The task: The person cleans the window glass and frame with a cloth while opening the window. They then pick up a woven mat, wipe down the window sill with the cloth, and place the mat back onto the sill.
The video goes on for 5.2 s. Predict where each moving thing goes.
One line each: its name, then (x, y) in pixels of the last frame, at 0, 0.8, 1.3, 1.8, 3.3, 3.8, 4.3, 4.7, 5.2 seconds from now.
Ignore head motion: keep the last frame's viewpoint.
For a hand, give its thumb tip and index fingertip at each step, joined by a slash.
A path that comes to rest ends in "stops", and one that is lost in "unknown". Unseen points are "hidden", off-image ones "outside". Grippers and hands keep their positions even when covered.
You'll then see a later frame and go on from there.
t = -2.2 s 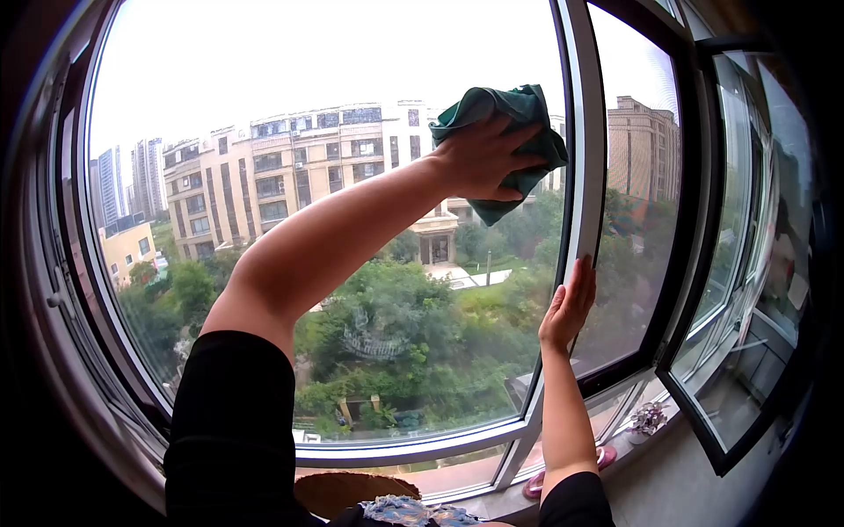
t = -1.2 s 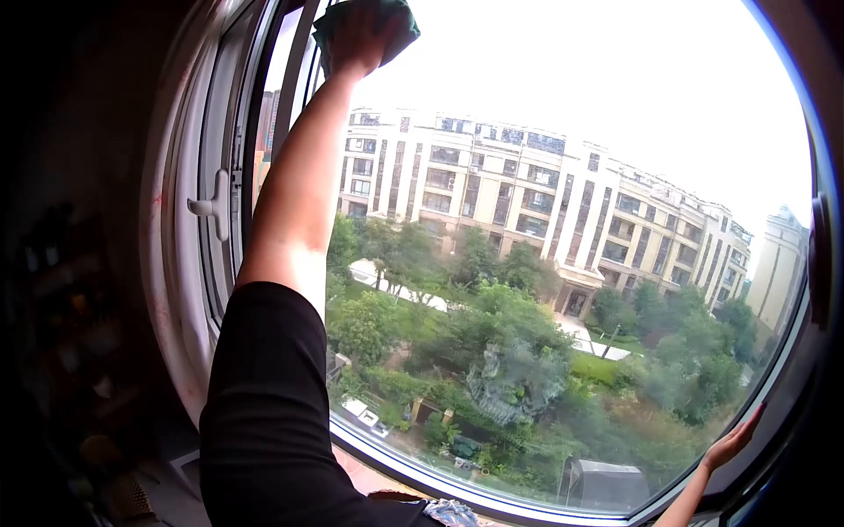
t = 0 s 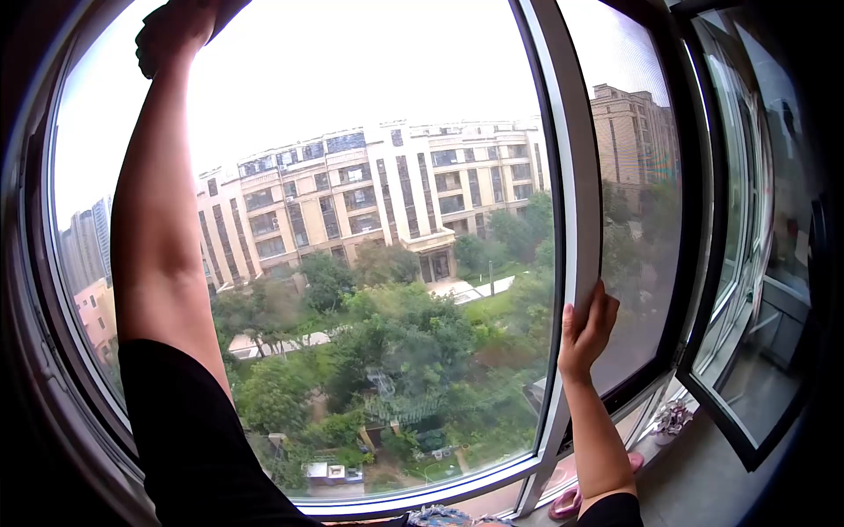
teal cleaning cloth: (178, 26) (494, 100) (201, 84) (67, 191) (483, 38) (466, 101) (103, 165) (55, 221) (72, 203)
left hand: outside/(184, 9) (538, 149)/(534, 94) (220, 56)/(213, 30) (64, 175)/(64, 175) (522, 11)/outside (498, 140)/(492, 90) (99, 138)/(90, 124) (57, 216)/(54, 201) (77, 191)/(68, 189)
right hand: (568, 305)/(599, 279) (567, 304)/(594, 281) (576, 305)/(597, 281) (597, 301)/(614, 284) (564, 315)/(597, 291) (571, 314)/(593, 292) (582, 310)/(601, 287) (595, 307)/(612, 289) (570, 317)/(594, 295)

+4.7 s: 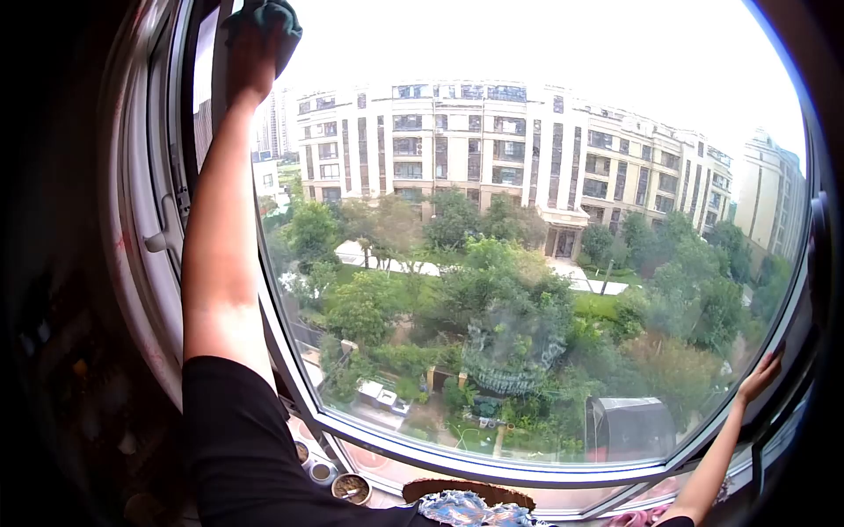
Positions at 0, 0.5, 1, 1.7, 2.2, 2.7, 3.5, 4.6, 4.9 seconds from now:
teal cleaning cloth: (266, 32) (308, 19) (732, 73) (781, 199) (481, 69) (284, 138) (456, 57) (755, 297) (628, 159)
left hand: (278, 23)/(273, 8) (331, 4)/(301, 5) unknown

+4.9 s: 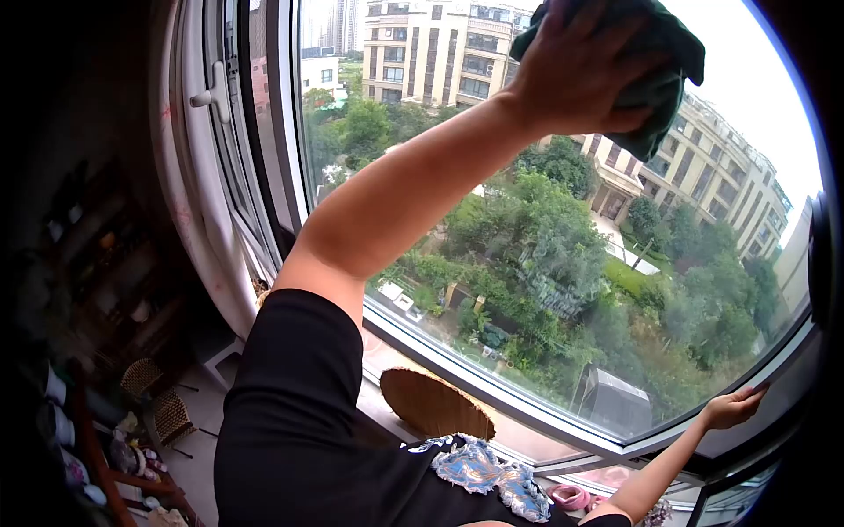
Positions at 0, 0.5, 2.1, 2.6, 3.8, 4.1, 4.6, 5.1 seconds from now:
teal cleaning cloth: (633, 66) hidden hidden (581, 391) (595, 351) (672, 392) (627, 383) (391, 285)

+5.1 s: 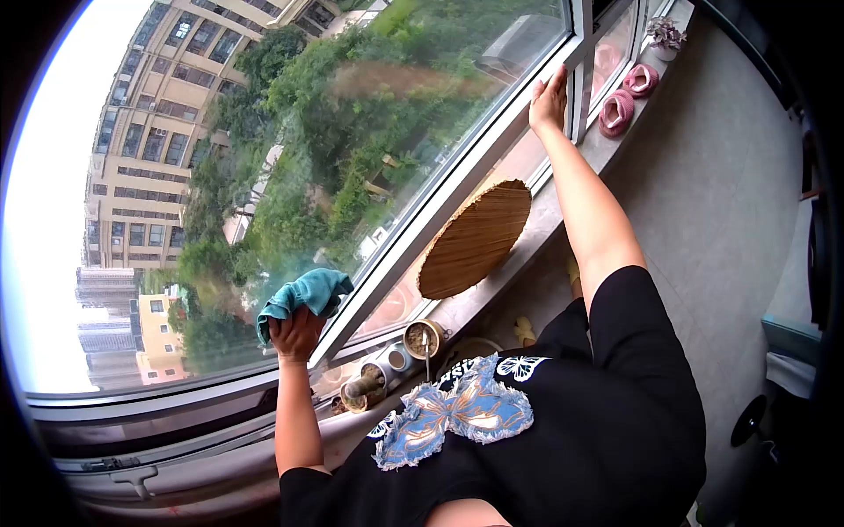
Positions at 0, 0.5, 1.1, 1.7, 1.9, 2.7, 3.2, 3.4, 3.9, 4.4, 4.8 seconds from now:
teal cleaning cloth: (305, 298) (430, 157) (554, 30) (375, 265) (340, 322) (391, 353) (534, 302) (566, 298) (627, 197) (633, 118) (569, 70)
round woven straw mat: (475, 240) (475, 240) (475, 240) (475, 240) (475, 240) (475, 240) (475, 240) (475, 240) (473, 241) (492, 248) (517, 253)
left hand: (323, 315)/(314, 302) (447, 175)/(458, 146) (562, 56)/(577, 43) (378, 292)/(388, 275) (349, 334)/(353, 317) (366, 343)/(381, 319) (530, 284)/(535, 276) (575, 298)/(551, 280) (440, 283)/(406, 282) (456, 288)/(449, 279) (517, 298)/(506, 286)
right hand: (534, 78)/(563, 64) (535, 81)/(565, 64) (561, 122)/(570, 102) (516, 265)/(516, 238) (507, 279)/(504, 253) (495, 304)/(488, 292) (550, 288)/(530, 280) (591, 274)/(560, 273) (634, 170)/(609, 173) (647, 97)/(624, 90) (568, 60)/(583, 57)

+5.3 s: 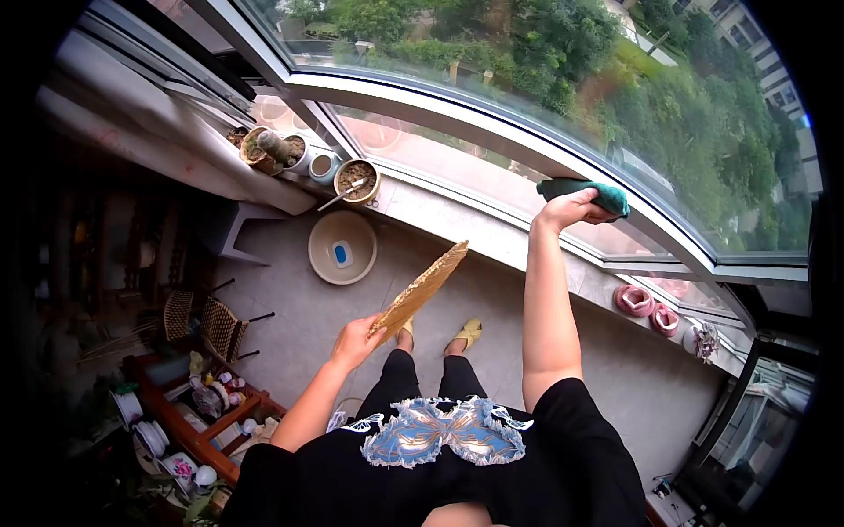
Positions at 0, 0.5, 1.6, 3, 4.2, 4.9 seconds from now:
teal cleaning cloth: (588, 196) (392, 114) (316, 123) (512, 208) (631, 241) (594, 283)
round woven straw mat: (419, 291) (340, 298) (317, 302) (380, 308) (428, 311) (425, 308)
left hand: (383, 330)/(383, 314) (312, 343)/(310, 331) (297, 341)/(295, 334) (362, 338)/(359, 334) (407, 333)/(402, 328) (402, 333)/(397, 327)
right hand: (595, 187)/(618, 217) (382, 105)/(429, 127) (316, 135)/(300, 124) (521, 216)/(515, 211) (633, 251)/(629, 232) (597, 286)/(613, 282)

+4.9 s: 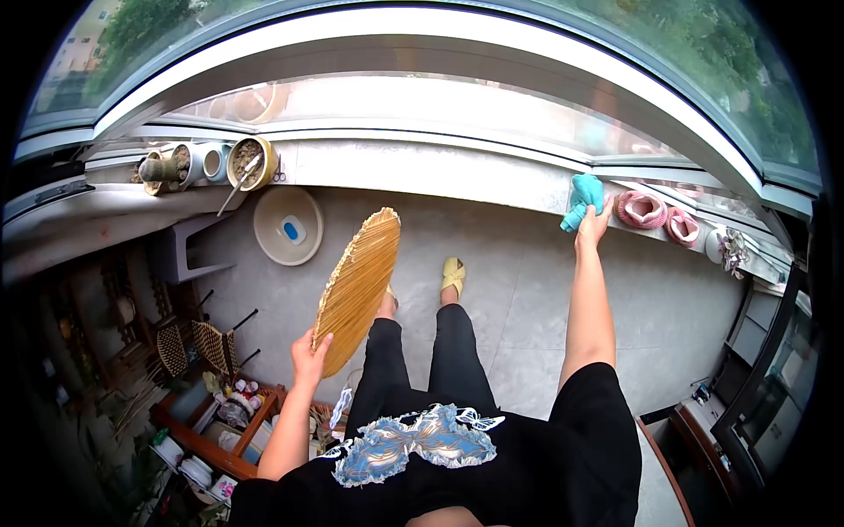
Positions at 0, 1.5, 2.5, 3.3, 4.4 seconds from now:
teal cleaning cloth: (583, 200) (381, 253) (516, 376) (531, 376) (505, 302)
round woven straw mat: (356, 291) (299, 312) (457, 178) (459, 151) (443, 131)
left hand: (329, 335)/(325, 328) (273, 367)/(269, 355) (415, 211)/(436, 187) (432, 139)/(450, 124) (245, 381)/(229, 366)
right hand: (588, 205)/(609, 195) (385, 254)/(383, 239) (520, 378)/(523, 357) (537, 379)/(541, 359) (509, 299)/(500, 280)

